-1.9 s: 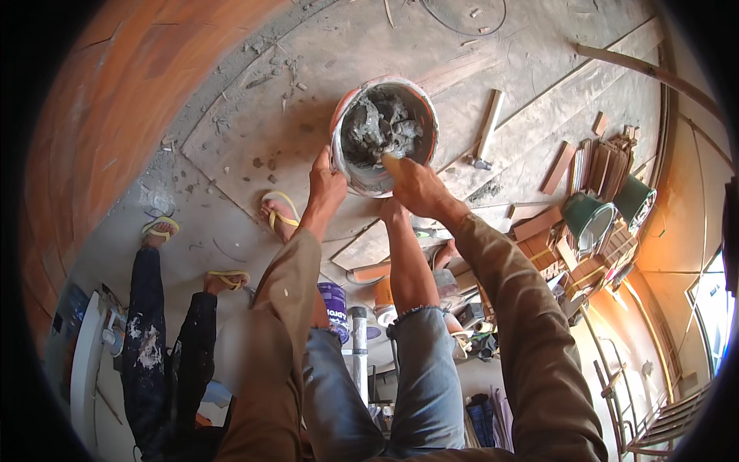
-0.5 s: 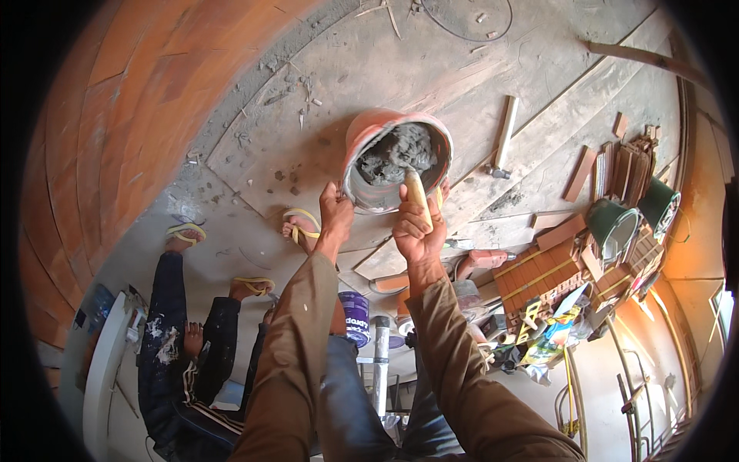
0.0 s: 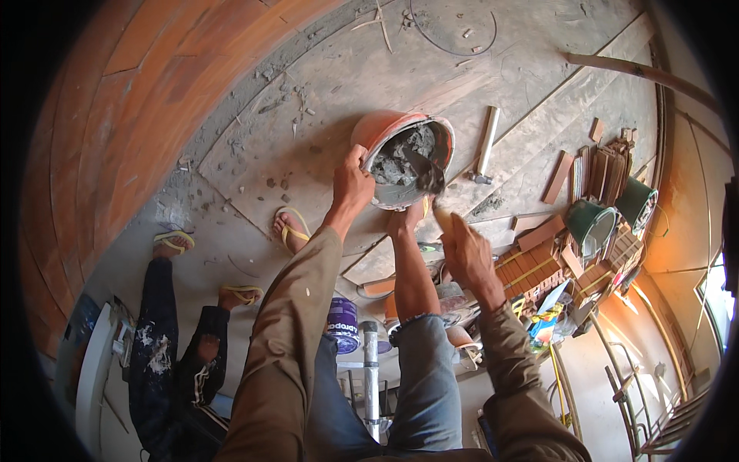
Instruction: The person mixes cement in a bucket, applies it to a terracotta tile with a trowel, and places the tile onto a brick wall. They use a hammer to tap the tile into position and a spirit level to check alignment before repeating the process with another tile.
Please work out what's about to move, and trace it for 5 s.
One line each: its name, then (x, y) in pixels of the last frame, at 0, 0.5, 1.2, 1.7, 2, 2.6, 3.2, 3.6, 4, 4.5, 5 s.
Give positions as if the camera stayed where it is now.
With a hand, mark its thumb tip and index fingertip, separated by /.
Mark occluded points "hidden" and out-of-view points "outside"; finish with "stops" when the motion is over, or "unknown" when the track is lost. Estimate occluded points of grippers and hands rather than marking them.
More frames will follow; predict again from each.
orange cement bucket: (403, 159) (401, 160) (384, 164) (377, 165) (387, 164) (393, 160) (395, 159) (391, 163) (376, 162) (381, 161) (387, 159)
wooden-handled trowel: (435, 196) (436, 163) (380, 194) (403, 190) (419, 210) (411, 184) (435, 176) (423, 173) (372, 189) (413, 205) (403, 183)
left hand: (360, 171)/(364, 158) (354, 176)/(360, 164) (341, 192)/(343, 187) (334, 201)/(336, 193) (349, 205)/(348, 194) (359, 191)/(360, 177) (353, 183)/(357, 169) (348, 190)/(348, 181) (341, 198)/(338, 186) (345, 199)/(342, 188) (350, 196)/(349, 183)
right hand: (446, 234)/(453, 212) (437, 184)/(436, 171) (391, 209)/(388, 219) (429, 209)/(402, 204) (430, 242)/(425, 226) (421, 221)/(420, 198) (457, 221)/(442, 190) (434, 197)/(421, 180) (384, 211)/(379, 208) (424, 237)/(419, 221) (414, 215)/(405, 187)

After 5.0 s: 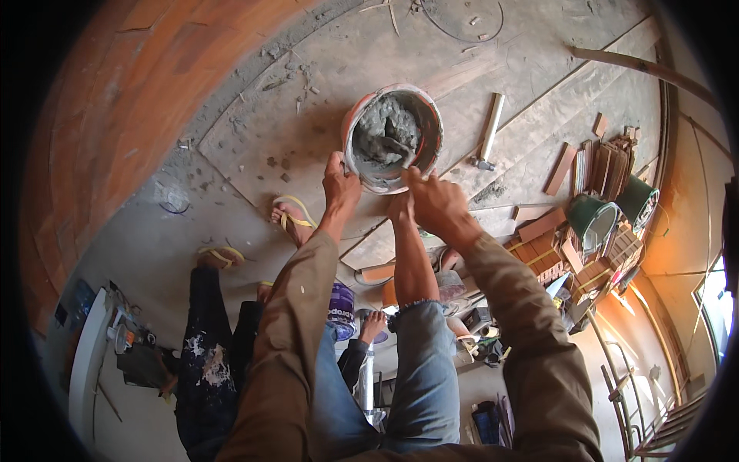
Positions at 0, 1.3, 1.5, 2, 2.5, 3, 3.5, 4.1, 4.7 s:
orange cement bucket: (393, 137) (378, 139) (380, 141) (396, 136) (395, 136) (362, 140) stops
wooden-handled trowel: (406, 165) (379, 160) (390, 163) (398, 165) (395, 166) (373, 157) (378, 169) stops
long terracotta tile: (376, 274) (376, 274) (376, 274) (376, 274) (376, 274) (376, 274) (376, 274) (381, 272) (474, 375)
left hand: (352, 173)/(353, 160) (337, 174)/(332, 159) (337, 178)/(335, 163) (356, 174)/(355, 160) (347, 168)/(349, 153) (319, 188)/(306, 172) (241, 304)/(233, 281) (237, 283)/(228, 261) (372, 432)/(404, 421)
right hand: (419, 195)/(410, 166) (406, 173)/(388, 177) (424, 183)/(399, 179) (404, 194)/(406, 170) (405, 198)/(399, 173) (382, 181)/(387, 168) (425, 277)/(426, 276) (396, 263)/(405, 270) (488, 411)/(515, 370)

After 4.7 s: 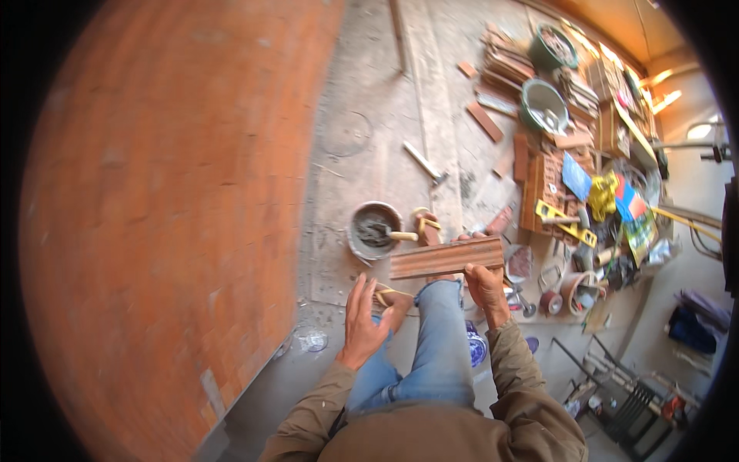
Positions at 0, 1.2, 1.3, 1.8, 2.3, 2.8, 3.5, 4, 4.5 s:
long terracotta tile: (447, 259) (216, 437) (218, 442) hidden hidden hidden hidden hidden hidden
left hand: (389, 311)/(373, 280) outside outside unknown
right hand: (468, 267)/(474, 235) (183, 391)/(184, 391) (183, 406)/(181, 402) unknown

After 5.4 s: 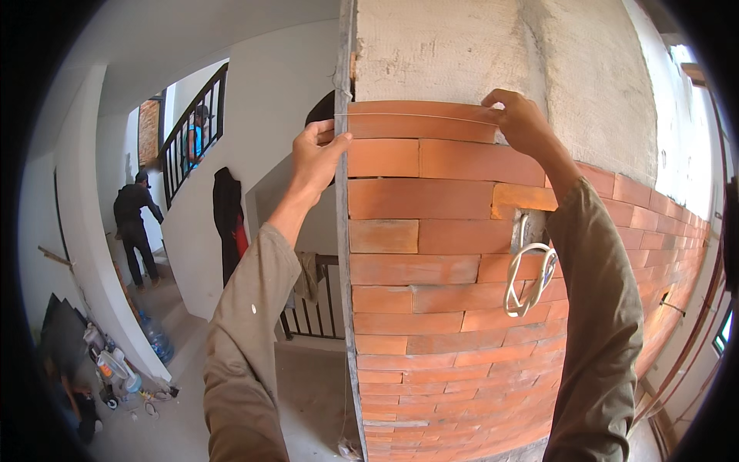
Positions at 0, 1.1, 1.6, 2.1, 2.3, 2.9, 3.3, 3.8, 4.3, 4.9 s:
long terracotta tile: (423, 121) (420, 120) (420, 120) (423, 120) (423, 120) (423, 114) (423, 102) (470, 61) (509, 320) (467, 455)
left hand: (349, 135)/(339, 126) (348, 136)/(340, 126) (347, 135)/(340, 126) (346, 136)/(340, 127) (347, 135)/(340, 127) (339, 137)/(328, 130) (320, 142)/(307, 130) (359, 140)/(337, 103) (475, 368)/(473, 322) (457, 458)/outside
right hand: (487, 115)/(490, 108) (491, 139)/(485, 107) (496, 140)/(485, 106) (486, 111)/(485, 106) (478, 108)/(487, 108) (476, 94)/(484, 102) (476, 70)/(479, 73) (535, 36)/(534, 44) (539, 264)/(538, 258) (502, 433)/(504, 430)

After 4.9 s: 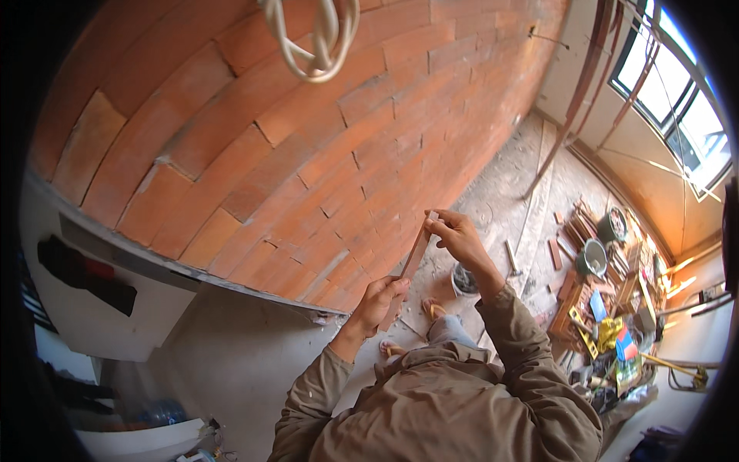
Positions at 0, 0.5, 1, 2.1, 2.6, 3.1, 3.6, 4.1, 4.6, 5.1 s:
wooden-handled trowel: (478, 283) (478, 283) (478, 283) (478, 283) (478, 283) (478, 282) (483, 288) (493, 273) (478, 300) (478, 312)
long terracotta tile: (410, 268) (452, 272) (474, 236) (480, 298) (466, 326) (420, 354) (434, 354) (423, 354) stops
left hand: (402, 280)/(408, 286) (438, 279)/(448, 287) (478, 268)/(465, 261) (455, 283)/(444, 272) (448, 316)/(443, 314) (412, 358)/(408, 361) (427, 360)/(422, 362) (417, 359)/(412, 361) (420, 356)/(415, 358) (422, 357)/(417, 358)
right hand: (427, 223)/(425, 215) (469, 237)/(461, 225) (477, 250)/(460, 248) (480, 297)/(466, 311) (474, 316)/(463, 325) (487, 296)/(491, 288) (484, 305)/(489, 306) (486, 288)/(490, 289) (467, 312)/(471, 314) (479, 328)/(484, 323)

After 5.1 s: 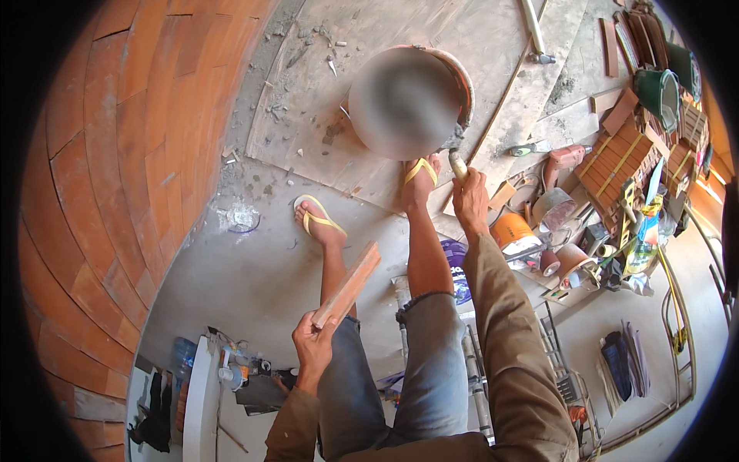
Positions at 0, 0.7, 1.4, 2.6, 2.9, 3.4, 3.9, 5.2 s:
wooden-handled trowel: (455, 155) (473, 178) (492, 183) (401, 257) (380, 260) (390, 279) (398, 245) (493, 180)
long terracotta tile: (346, 286) (341, 278) (341, 264) (315, 269) (320, 266) (312, 271) (322, 245) (323, 261)
left hand: (333, 318)/(327, 313) (329, 311)/(324, 307) (325, 294)/(323, 291) (312, 277)/(306, 268) (317, 276)/(312, 267) (307, 279)/(301, 277) (309, 278)/(322, 277) (313, 286)/(320, 288)
right hand: (459, 180)/(469, 168) (474, 211)/(479, 199) (488, 207)/(499, 201) (426, 269)/(432, 252) (413, 281)/(419, 268) (416, 293)/(421, 278) (418, 269)/(428, 255) (487, 209)/(500, 202)

